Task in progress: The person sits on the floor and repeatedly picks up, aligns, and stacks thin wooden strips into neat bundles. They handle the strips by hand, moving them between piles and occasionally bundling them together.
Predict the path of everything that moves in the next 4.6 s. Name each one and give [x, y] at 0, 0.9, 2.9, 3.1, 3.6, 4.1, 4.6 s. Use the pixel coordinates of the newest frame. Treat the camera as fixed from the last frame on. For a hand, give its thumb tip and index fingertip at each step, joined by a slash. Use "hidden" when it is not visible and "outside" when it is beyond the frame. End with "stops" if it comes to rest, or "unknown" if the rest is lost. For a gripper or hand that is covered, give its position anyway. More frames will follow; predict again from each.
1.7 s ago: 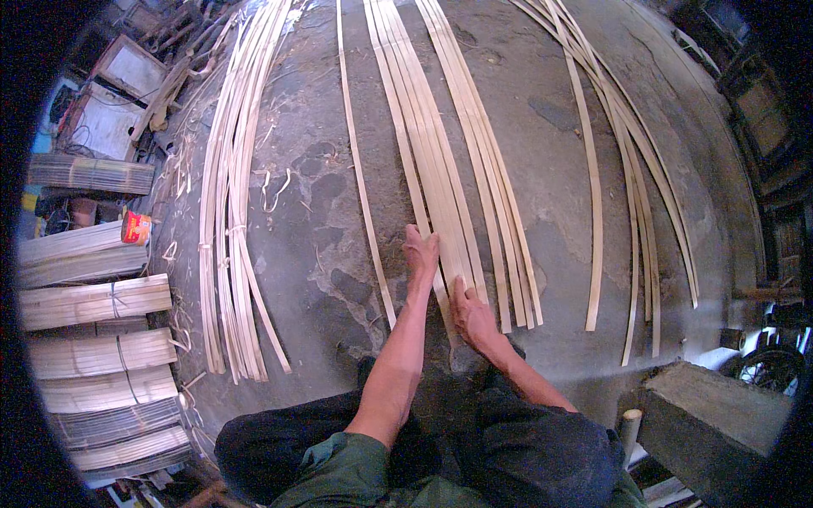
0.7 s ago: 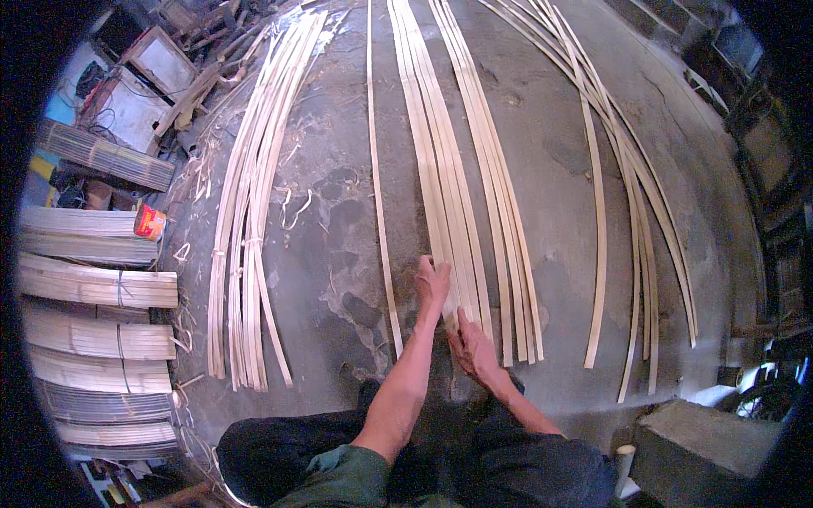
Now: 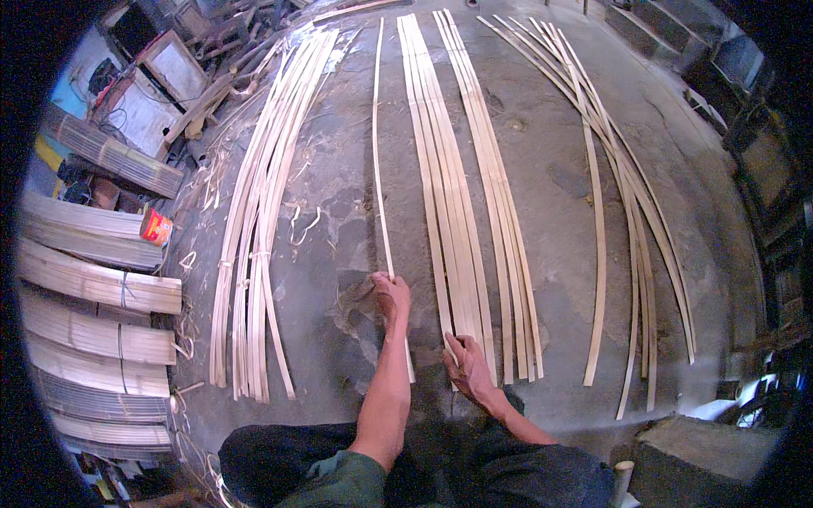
narrow bamboo strip: [379, 190] [503, 200] [544, 189] [541, 192] [544, 212] [545, 246] [544, 259]
left hand: [396, 273]/[385, 273] [505, 284]/[497, 270] [538, 334]/[538, 304] [537, 333]/[534, 303] [531, 332]/[530, 300] [529, 332]/[528, 298] [530, 331]/[537, 304]
right hand: [447, 352]/[450, 334] [504, 346]/[513, 328] [555, 334]/[561, 320] [552, 334]/[558, 321] [543, 342]/[548, 327] [538, 343]/[544, 328] [550, 345]/[550, 332]

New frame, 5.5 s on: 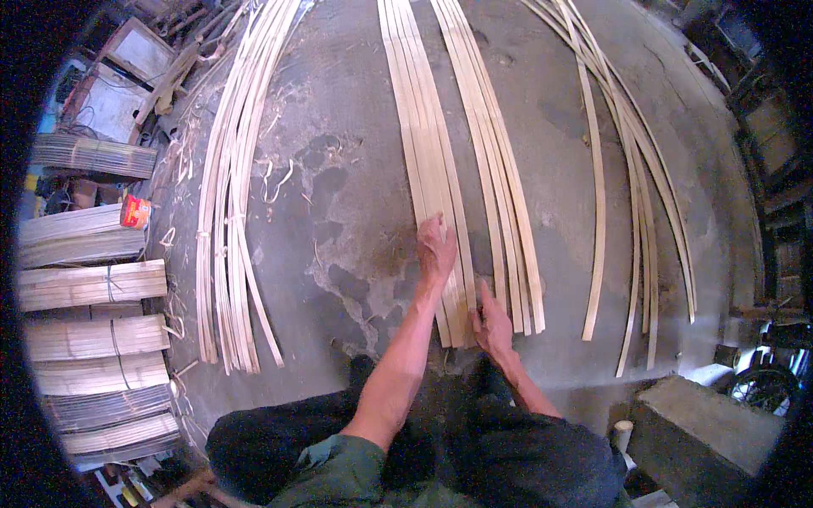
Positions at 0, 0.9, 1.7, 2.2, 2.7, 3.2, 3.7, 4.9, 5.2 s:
bunch of flat bamboo strips: [426, 159] [426, 159] [426, 159] [426, 159] [426, 159] [426, 159] [421, 145] [447, 150] [453, 154]
flat bamboo strip: [451, 159] [473, 153] [478, 166] [486, 212] [484, 214] [484, 214] [484, 214] hidden hidden
left hand: [449, 228]/[439, 213] [490, 237]/[490, 235] [494, 247]/[475, 221] [486, 240]/[471, 216] [452, 223]/[433, 210] [443, 238]/[418, 216] [438, 231]/[431, 224] [460, 228]/[457, 222] [454, 231]/[444, 223]
right hand: [475, 311]/[482, 284] [490, 301]/[500, 285] [486, 306]/[494, 282] [509, 311]/[515, 294] [464, 328]/[470, 303] [456, 325]/[467, 305] [459, 320]/[461, 327] [486, 316]/[487, 307] [486, 318]/[493, 292]

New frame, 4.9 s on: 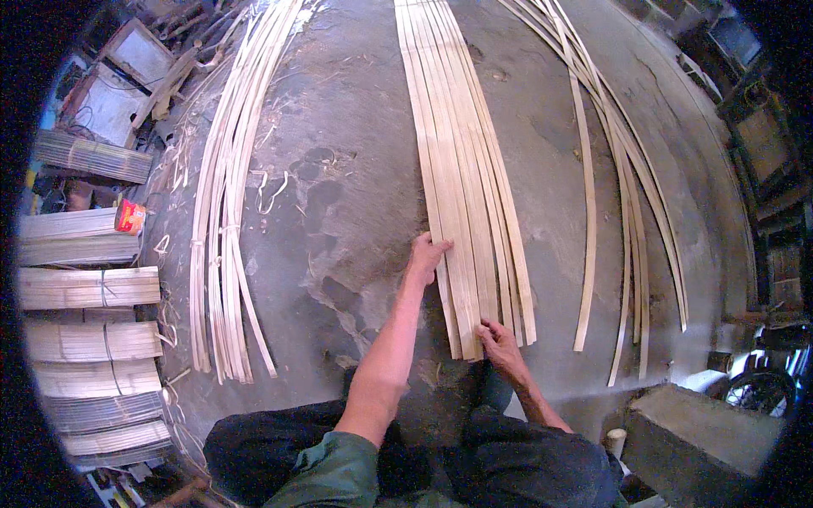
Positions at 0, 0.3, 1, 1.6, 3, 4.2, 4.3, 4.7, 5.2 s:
narrow bamboo strip: [502, 159] [502, 159] [502, 159] [518, 146] [663, 152] [653, 127] stops
bunch of flat bamboo strips: [440, 165] [446, 169] [436, 144] stops
wide bamboo strip: hidden hidden hidden [496, 155] [496, 155] [587, 145] [590, 146] [595, 154] [586, 140]
left hand: [452, 242]/[449, 236] [447, 245]/[436, 237] [487, 269]/[479, 237] [511, 296]/[514, 267] [508, 301]/[510, 272] [508, 294]/[508, 260] stops
right hand: [478, 329]/[479, 319] [478, 331]/[485, 305] [531, 294]/[538, 286] [540, 287]/[538, 286] [702, 248]/[710, 246] [594, 258]/[599, 248] [590, 263]/[600, 249] [589, 279]/[593, 272] [539, 287]/[544, 278]

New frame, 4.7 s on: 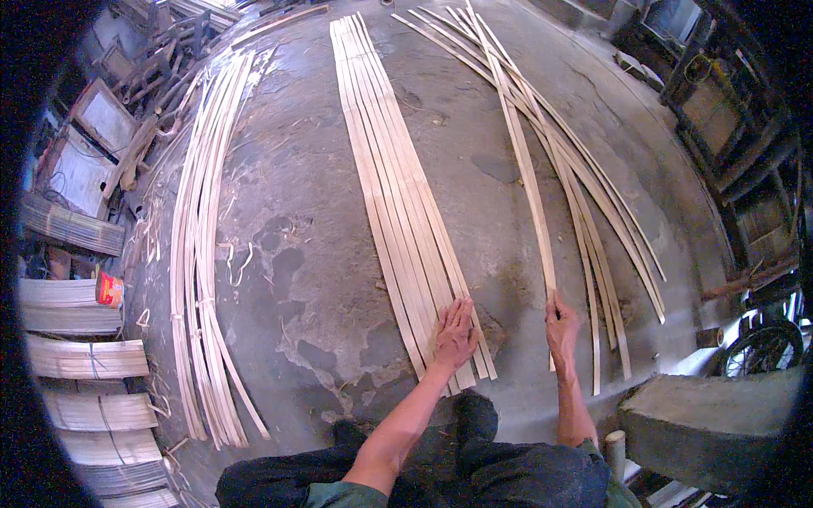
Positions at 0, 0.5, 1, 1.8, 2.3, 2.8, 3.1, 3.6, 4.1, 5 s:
wide bamboo strip: [531, 184] [518, 174] stops
thin bamboo strip: [429, 193] [429, 193] [448, 183] [594, 183] [589, 173] hidden hidden hidden hidden hidden
left hand: [474, 330]/[468, 299] [472, 328]/[465, 298] [466, 324]/[465, 299] [465, 328]/[464, 302] [461, 329]/[457, 301] [476, 325]/[467, 300] [478, 321]/[471, 299] [474, 300]/[466, 280] [267, 193]/[262, 187] [210, 296]/[191, 290]
right hand: [551, 300]/[554, 293] [504, 318]/[508, 308] [515, 299]/[513, 304] [650, 274]/[655, 273] [576, 278]/[579, 271] [377, 314]/[362, 289] [462, 314]/[460, 302] [478, 321]/[481, 307] [420, 345]/[422, 316] [412, 349]/[405, 321]

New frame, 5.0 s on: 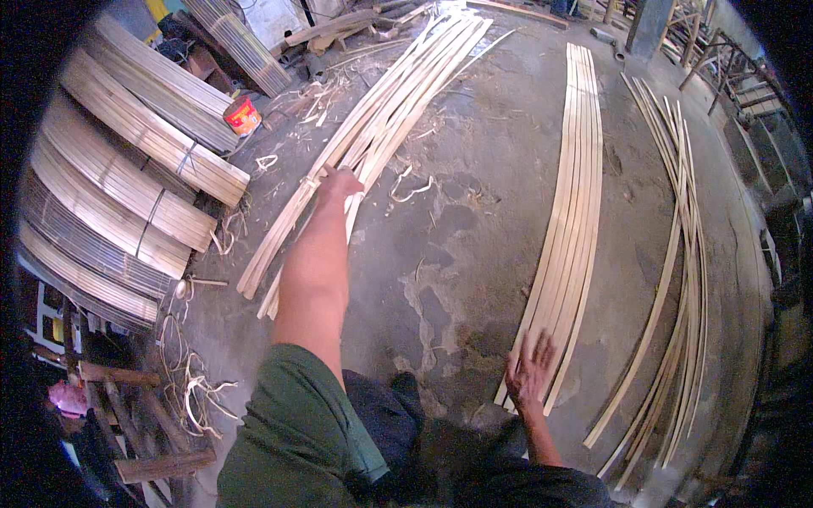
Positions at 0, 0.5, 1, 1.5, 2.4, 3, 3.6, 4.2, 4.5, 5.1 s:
flat bamboo strip: [598, 229] [598, 229] [591, 241] [657, 263] [686, 327] [681, 336] stops
flat bamboo strip: hidden hidden [582, 240] [582, 240] [582, 240] [582, 240] [582, 240] [585, 233] [619, 252] [699, 326]
left hand: [358, 190]/[340, 172] [377, 189]/[364, 174] [377, 173]/[369, 160] [378, 172]/[373, 161] [389, 172]/[386, 159] [390, 173]/[383, 162] [409, 177]/[401, 167] [396, 173]/[389, 156] [406, 183]/[398, 173] [399, 177]/[393, 163]
right hand: [508, 355]/[522, 331] [539, 355]/[548, 343] [555, 363]/[566, 353] [610, 363]/[605, 363] [629, 412]/[637, 409] [594, 394]/[603, 388] [548, 364]/[559, 355] [553, 364]/[558, 357] [600, 362]/[591, 367] [692, 385]/[697, 383]

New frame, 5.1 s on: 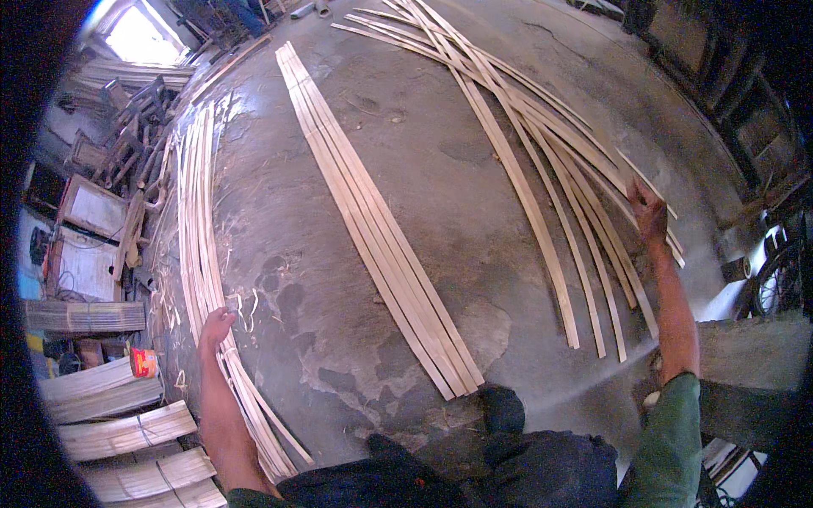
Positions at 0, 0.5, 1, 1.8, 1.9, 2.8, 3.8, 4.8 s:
flat bamboo strip: [578, 133] [608, 158] hidden hidden hidden hidden hidden hidden
wide bamboo strip: [380, 213] [380, 213] [380, 213] [398, 196] [436, 173] [511, 176] [487, 192] [487, 192]
flat bamboo strip: hidden hidden hidden [373, 222] [373, 222] [373, 222] [509, 157] [579, 144]
left hand: [235, 317]/[227, 309] [218, 354]/[210, 346] [217, 346]/[210, 337] [231, 321]/[224, 307] [229, 325]/[222, 313] [235, 317]/[226, 305] [235, 324]/[228, 312] [247, 310]/[241, 296]
right hand: [627, 188]/[631, 179] [650, 180]/[655, 173] [538, 244]/[539, 236] [477, 290]/[478, 292] [495, 277]/[499, 275] [538, 264]/[547, 252] [544, 246]/[543, 251] [645, 215]/[647, 202]

